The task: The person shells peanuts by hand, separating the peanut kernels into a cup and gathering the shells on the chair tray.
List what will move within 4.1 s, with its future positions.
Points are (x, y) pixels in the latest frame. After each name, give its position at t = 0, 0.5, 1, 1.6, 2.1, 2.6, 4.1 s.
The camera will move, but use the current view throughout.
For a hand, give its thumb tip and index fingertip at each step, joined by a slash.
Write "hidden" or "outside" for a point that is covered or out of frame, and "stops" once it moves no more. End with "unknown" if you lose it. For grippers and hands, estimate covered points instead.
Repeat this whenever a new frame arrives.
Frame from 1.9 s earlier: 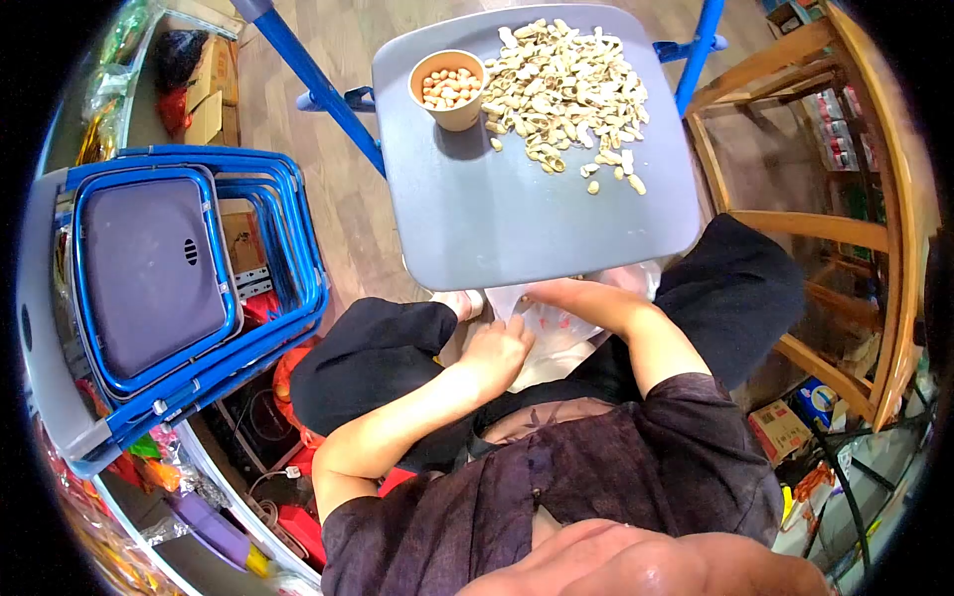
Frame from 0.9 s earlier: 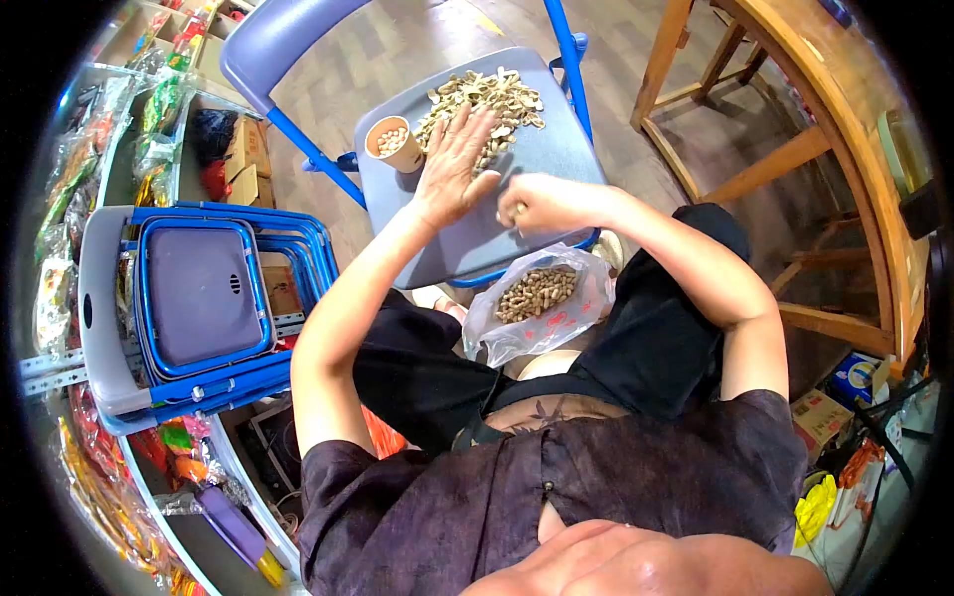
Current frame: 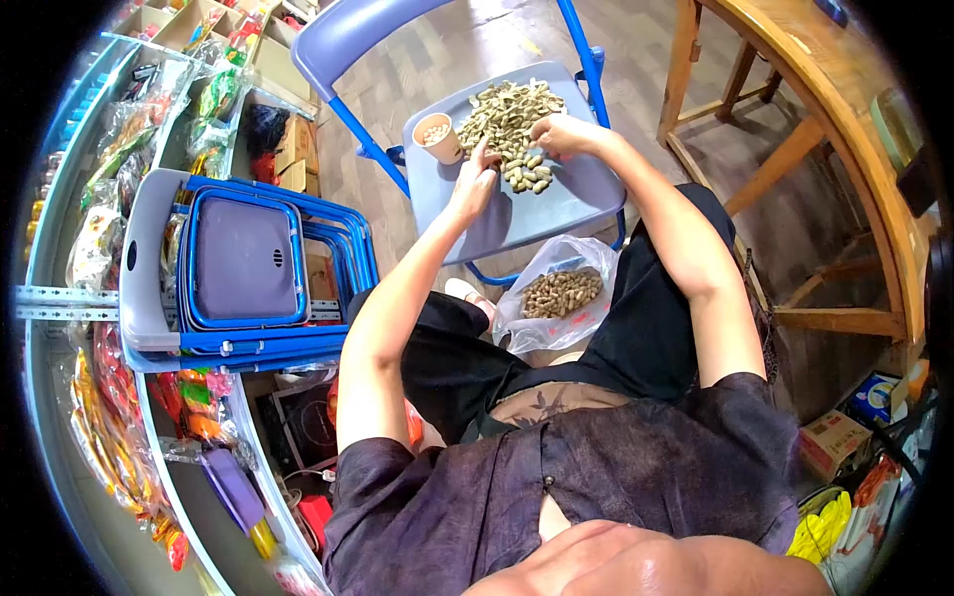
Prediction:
peanut pod: hidden hidden hidden hidden (525, 183) (487, 131) (492, 119)
left hand: (489, 172)/(488, 138) (519, 106)/(509, 91) (490, 132)/(498, 118) (493, 192)/(498, 188) (471, 143)/(479, 142) (480, 132)/(492, 126) (494, 126)/(495, 114)
right hand: (539, 145)/(533, 145) (540, 94)/(531, 94) (560, 61)/(550, 70) (542, 179)/(553, 186) (528, 182)/(544, 179) (494, 136)/(504, 152) (491, 116)/(505, 133)

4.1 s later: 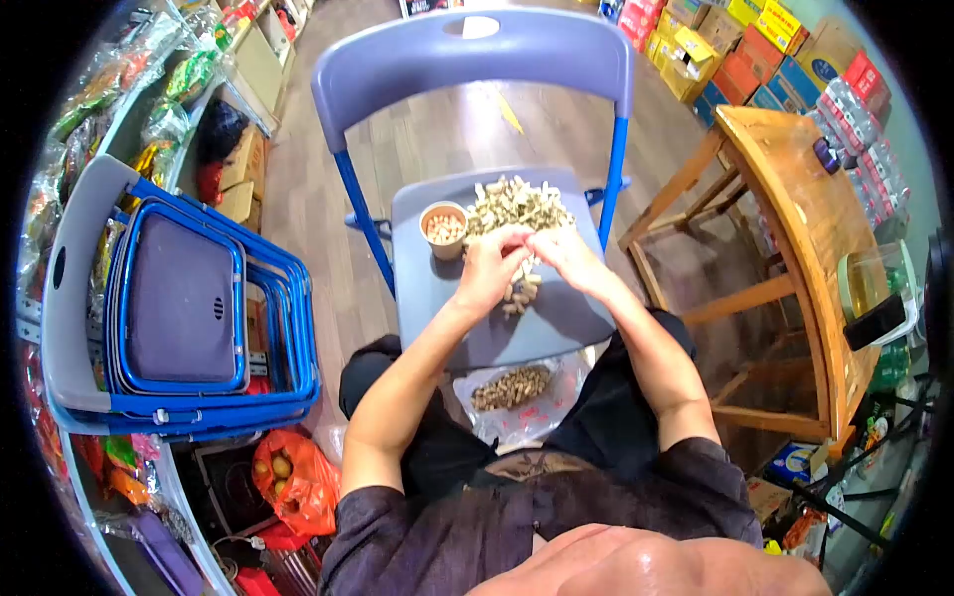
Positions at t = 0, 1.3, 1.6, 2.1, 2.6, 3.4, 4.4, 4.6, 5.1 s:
peanut pod: (529, 243) (519, 237) (523, 240) (539, 235) (523, 237) (553, 260) hidden hidden hidden
left hand: (529, 251)/(531, 236) (520, 245)/(518, 242) (519, 240)/(518, 238) (512, 237)/(516, 224) (522, 241)/(529, 236) (450, 219)/(465, 207) (524, 244)/(528, 231) (528, 243)/(532, 230) (519, 243)/(517, 231)
right hand: (533, 242)/(537, 259) (522, 231)/(519, 261) (524, 237)/(522, 260) (550, 216)/(546, 248) (528, 229)/(532, 257) (554, 258)/(560, 248) (541, 242)/(535, 251) stops

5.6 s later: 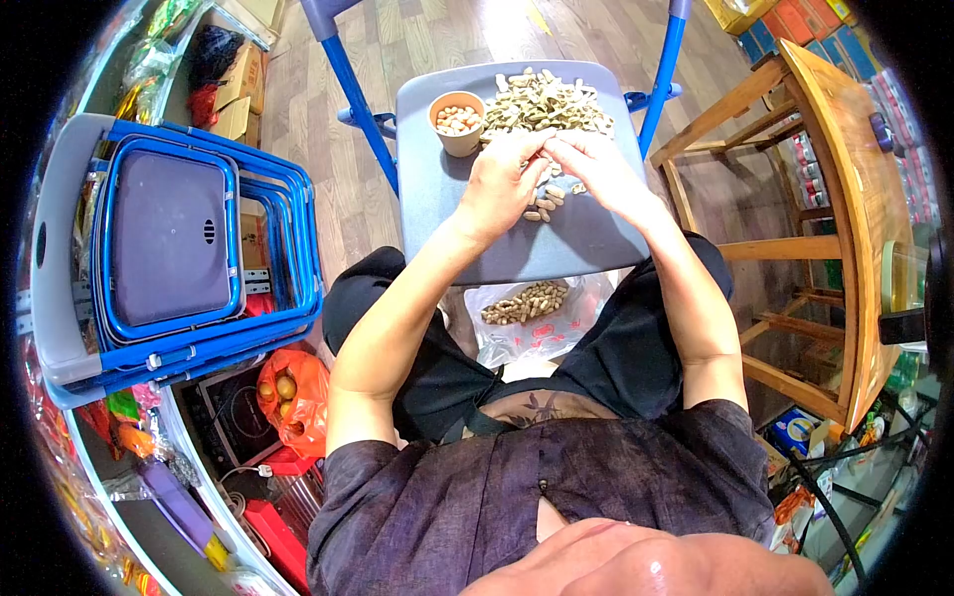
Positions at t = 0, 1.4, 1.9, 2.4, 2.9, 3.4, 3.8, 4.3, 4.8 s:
left hand: (544, 159)/(551, 134) (560, 171)/(566, 143) (557, 163)/(560, 153) (553, 156)/(556, 148) (548, 151)/(550, 145) (549, 148)/(551, 144) (531, 125)/(541, 121) (542, 146)/(551, 131) (547, 138)/(554, 132)
right hand: (550, 146)/(541, 158) (562, 162)/(560, 178) (558, 162)/(561, 164) (562, 139)/(560, 178) (554, 139)/(550, 169) (554, 139)/(549, 167) (567, 129)/(554, 151) (566, 128)/(558, 161) (562, 130)/(559, 164)

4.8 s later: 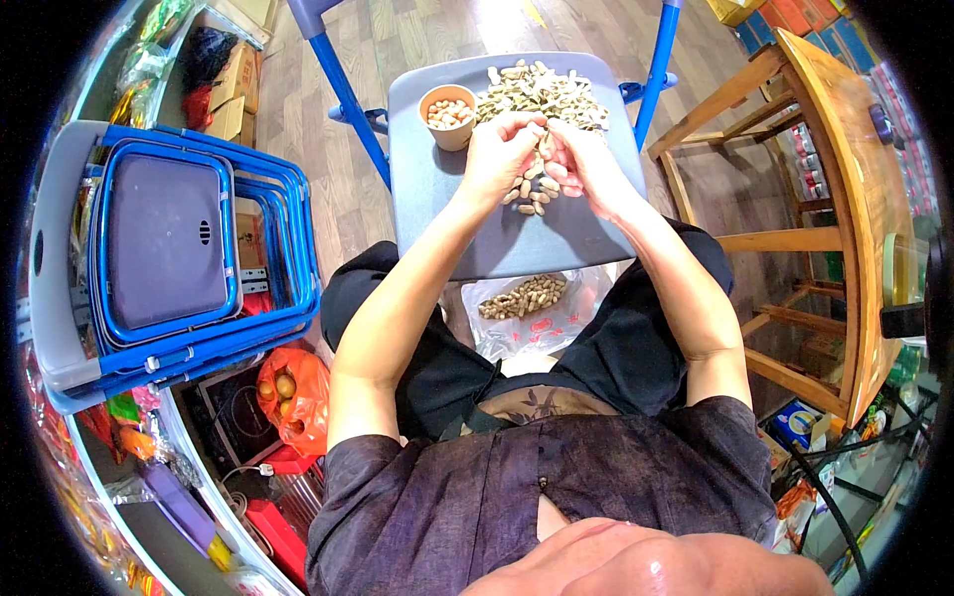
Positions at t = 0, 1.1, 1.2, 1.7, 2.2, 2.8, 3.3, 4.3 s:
peanut pod: (538, 131) (536, 136) (538, 139) (530, 140) (577, 126) hidden hidden hidden
peanut pod: hidden hidden hidden hidden hidden hidden (529, 167) (546, 129)
left hand: (538, 130)/(546, 123) (539, 143)/(549, 129) (541, 143)/(551, 130) (539, 144)/(553, 135) (465, 102)/(471, 93) (477, 109)/(484, 103) (499, 129)/(506, 121) (541, 136)/(550, 125)
right hand: (554, 121)/(551, 156) (543, 134)/(540, 166) (546, 136)/(542, 168) (538, 136)/(539, 173) (571, 123)/(587, 144) (540, 174)/(538, 167) (540, 175)/(546, 175) (555, 140)/(556, 165)

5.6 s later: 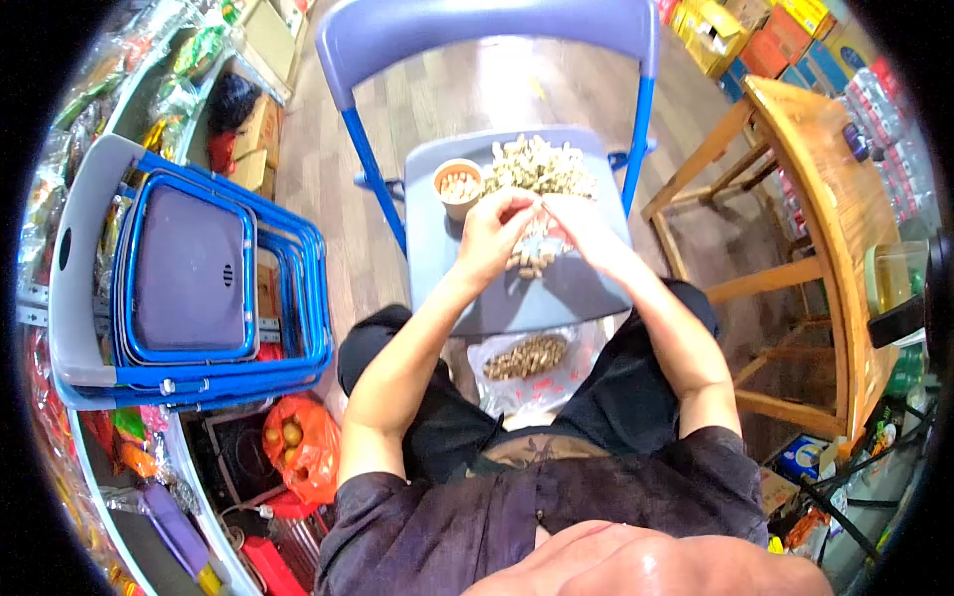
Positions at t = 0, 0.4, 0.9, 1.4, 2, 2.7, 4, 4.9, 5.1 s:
peanut pod: (540, 203) (541, 200) (537, 196) (539, 198) (545, 205) (530, 201) (561, 178) (557, 182) (553, 188)
left hand: (531, 213)/(535, 203) (536, 209)/(537, 201) (532, 202)/(536, 198) (533, 202)/(531, 202) (540, 205)/(540, 206) (511, 184)/(528, 191) (543, 185)/(544, 172) (558, 190)/(555, 170) (552, 194)/(549, 179)
right hand: (548, 198)/(540, 223) (549, 193)/(539, 221) (545, 190)/(536, 221) (542, 193)/(537, 219) (543, 199)/(536, 226) (550, 195)/(531, 217) (581, 150)/(560, 168) (562, 164)/(545, 181) (554, 171)/(547, 196)

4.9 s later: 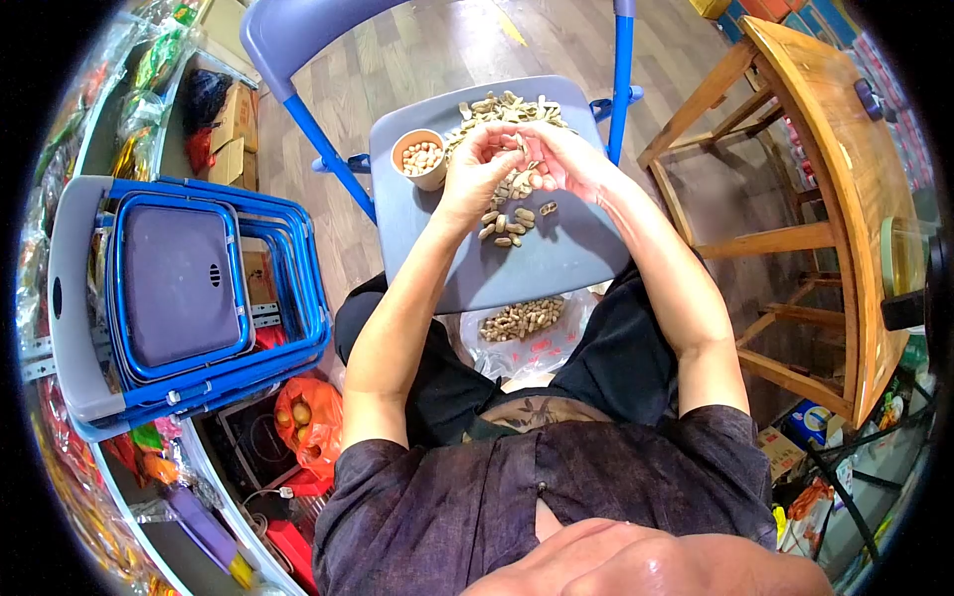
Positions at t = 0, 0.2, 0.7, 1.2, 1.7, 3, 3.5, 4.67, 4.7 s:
peanut pod: (522, 145) (518, 151) (505, 153) (502, 147) (540, 132) hidden hidden hidden hidden
left hand: (522, 154)/(519, 130) (517, 157)/(514, 141) (495, 148)/(507, 148) (458, 154)/(471, 141) (432, 145)/(439, 140) (499, 173)/(499, 155) (500, 175)/(503, 159) (502, 167)/(503, 156) (501, 167)/(502, 156)
right hand: (525, 124)/(509, 144) (517, 132)/(512, 160) (510, 138)/(505, 165) (497, 140)/(505, 171) (540, 130)/(545, 119) (503, 160)/(505, 179) (503, 174)/(502, 174) (512, 148)/(495, 178) (511, 149)/(494, 180)

